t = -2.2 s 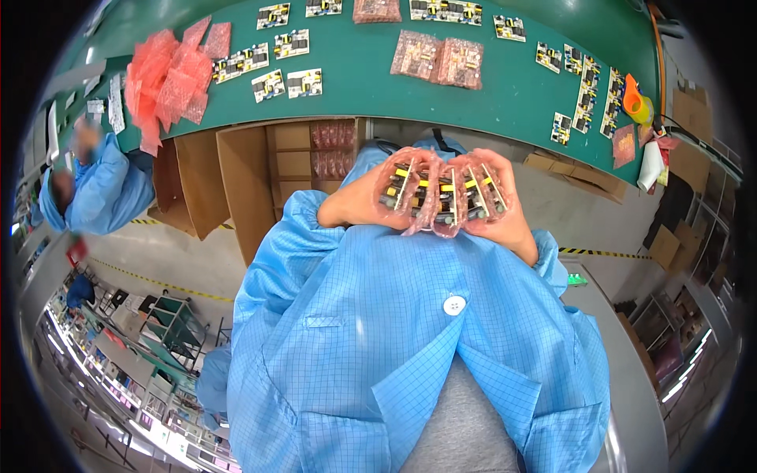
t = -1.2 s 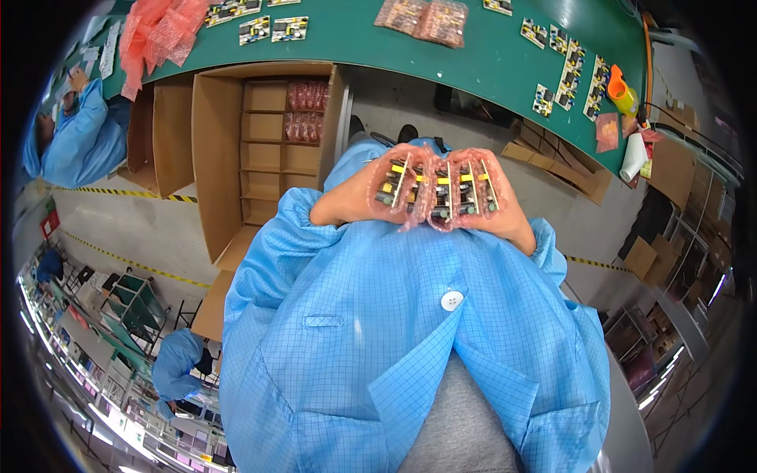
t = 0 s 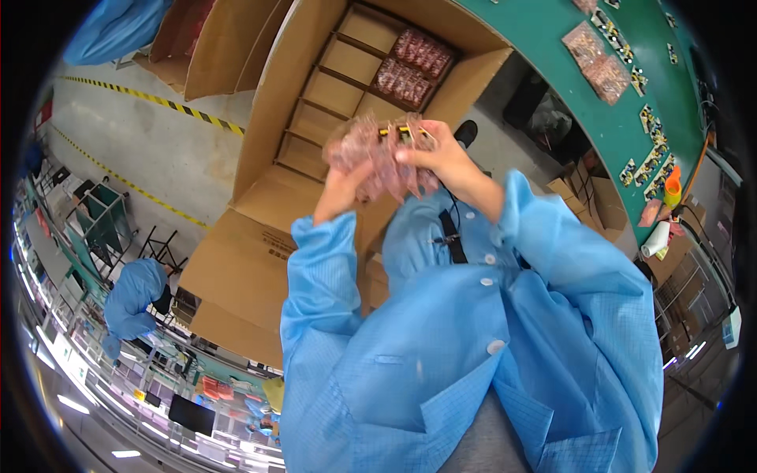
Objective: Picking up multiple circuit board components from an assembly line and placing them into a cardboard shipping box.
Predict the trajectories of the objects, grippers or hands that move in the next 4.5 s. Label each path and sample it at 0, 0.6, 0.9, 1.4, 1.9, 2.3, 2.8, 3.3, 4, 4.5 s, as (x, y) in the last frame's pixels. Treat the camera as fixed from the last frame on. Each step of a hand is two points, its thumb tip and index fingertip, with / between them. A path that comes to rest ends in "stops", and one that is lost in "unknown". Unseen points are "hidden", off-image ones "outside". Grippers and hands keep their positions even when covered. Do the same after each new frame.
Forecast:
bundle of bubble-wrapped circuit boards: (381, 154) (381, 114) stops
pair of bubble-wrapped circuit board stacks: (595, 61) (595, 61) (595, 61) (595, 61) (595, 61) (595, 61) (581, 51) (589, 52) stops
stack of bubble-wrapped circuit boards: outside outside outside outside outside outside outside outside (571, 28) (568, 21)
left hand: (377, 171)/(369, 136) (377, 112)/(365, 104) (384, 116)/(375, 103) (388, 141)/(378, 126) (415, 118)/(415, 114) (550, 70)/(538, 50) (564, 56)/(553, 21) outside (573, 49)/(560, 17) (580, 39)/(563, 27)
right hand: (404, 161)/(420, 127) (389, 117)/(396, 118) (398, 118)/(406, 120) (385, 169)/(380, 164) (528, 162)/(533, 154) (601, 85)/(603, 93) (581, 65)/(589, 72) (592, 65)/(594, 70) (585, 71)/(586, 72) (586, 63)/(583, 70)

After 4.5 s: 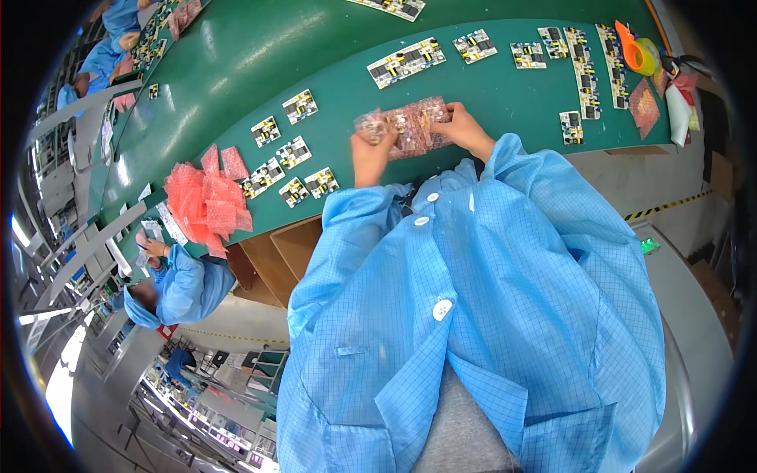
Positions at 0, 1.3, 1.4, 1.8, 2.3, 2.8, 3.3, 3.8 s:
pair of bubble-wrapped circuit board stacks: (416, 128) (447, 217) (452, 227) (450, 232) (447, 256) (426, 278) (391, 293) (412, 263)
stack of bubble-wrapped circuit boards: (375, 129) (394, 220) (400, 229) (395, 242) (395, 259) (391, 286) (375, 298) (399, 264)
left hand: (395, 131)/(383, 129) (416, 257)/(412, 191) (422, 264)/(417, 200) (418, 274)/(411, 211) (412, 285)/(408, 230) (409, 312)/(390, 265) (379, 301)/(375, 293) (402, 269)/(391, 262)
right hand: (427, 125)/(444, 111) (463, 253)/(464, 192) (472, 262)/(466, 203) (468, 270)/(453, 197) (450, 297)/(447, 229) (428, 312)/(421, 260) (384, 291)/(392, 278) (407, 263)/(415, 257)

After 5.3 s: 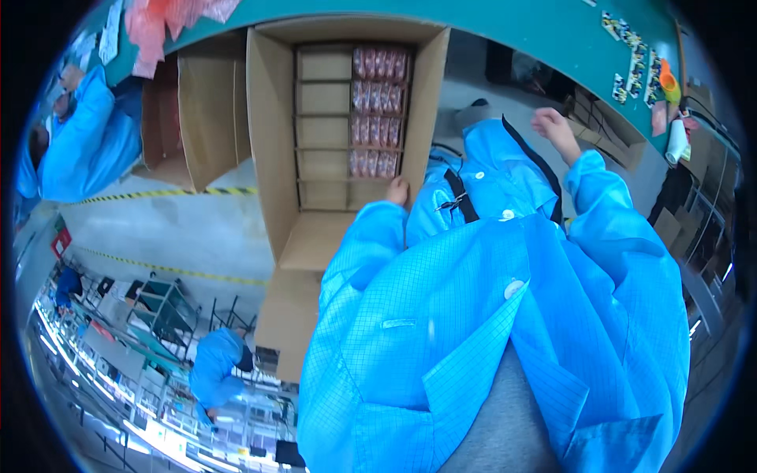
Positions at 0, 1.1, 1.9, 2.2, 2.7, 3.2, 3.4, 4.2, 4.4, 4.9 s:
long circuit board strip: outside outside outside outside outside outside outside (532, 26) (535, 29) outside
small circuit board: hidden hidden (637, 3) (618, 43) (609, 55) stops
left hand: (403, 179)/(401, 177) outside unknown
right hand: (539, 115)/(534, 113) (634, 14)/(642, 22) (637, 4)/(637, 4) (619, 51)/(624, 42) outside/(617, 3) outside outside (584, 35)/(566, 36) (584, 37)/(567, 38) (588, 35)/(570, 28)

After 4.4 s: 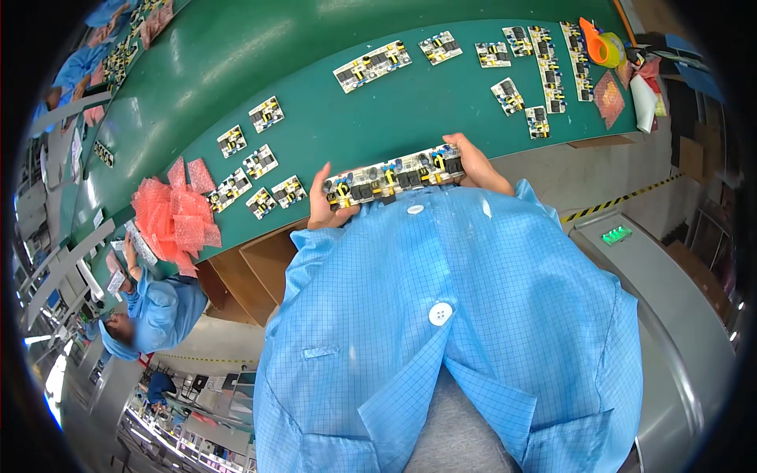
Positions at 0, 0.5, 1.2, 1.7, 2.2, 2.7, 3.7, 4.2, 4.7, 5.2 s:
long circuit board strip: (393, 177) (359, 163) (395, 164) (376, 182) (318, 94) (308, 92) stops
small circuit board: hidden (454, 112) (464, 89) stops
small circuit board: hidden hidden hidden (424, 167) (414, 101) (422, 106) (430, 110) (431, 111) (424, 112) (418, 110)
bunch of pink bubble bags: hidden hidden hidden hidden hidden hidden (175, 209) (165, 209) (229, 157) (277, 149)
left hand: (327, 165)/(355, 169) (310, 163)/(334, 154) (344, 144)/(381, 150) (352, 150)/(380, 163) (285, 86)/(316, 91) (283, 140)/(266, 141) (205, 191)/(192, 204) (190, 202)/(181, 204) (295, 152)/(288, 144) (320, 149)/(308, 132)
right hand: (446, 135)/(434, 145) (471, 94)/(453, 98) (436, 119)/(405, 134) (428, 136)/(416, 147) (433, 83)/(420, 88) (432, 97)/(425, 101) (438, 103)/(436, 115) (440, 99)/(437, 112) (435, 101)/(432, 112) (419, 117)/(429, 109)

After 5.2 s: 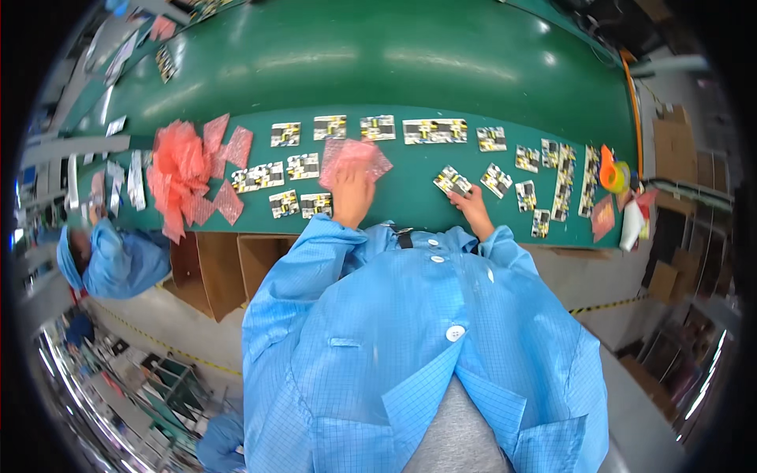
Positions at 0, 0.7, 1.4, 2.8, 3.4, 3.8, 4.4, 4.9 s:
small circuit board: (453, 183) (472, 190) (470, 179) (466, 194) stops
left hand: (366, 180)/(364, 161) (405, 208)/(414, 189) (403, 196)/(393, 190) (432, 269)/(502, 239) unknown
right hand: (452, 189)/(461, 185) (463, 185)/(485, 188) (456, 192)/(479, 177) (453, 204)/(474, 194) stops

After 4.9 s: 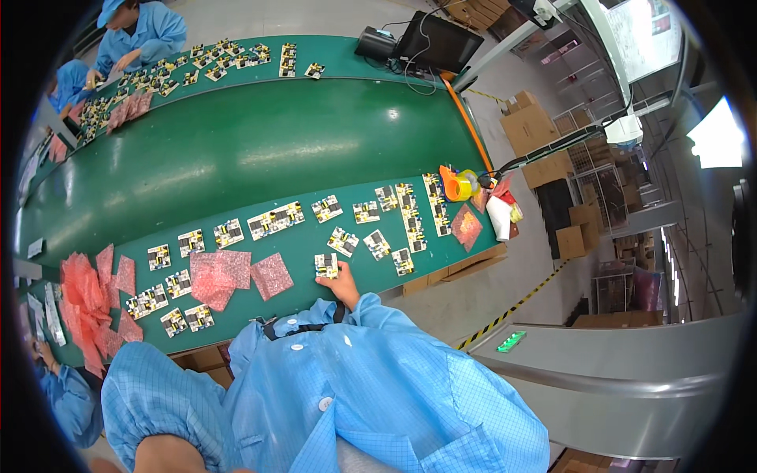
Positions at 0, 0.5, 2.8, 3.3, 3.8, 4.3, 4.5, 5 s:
left hand: outside/(250, 468) outside unknown

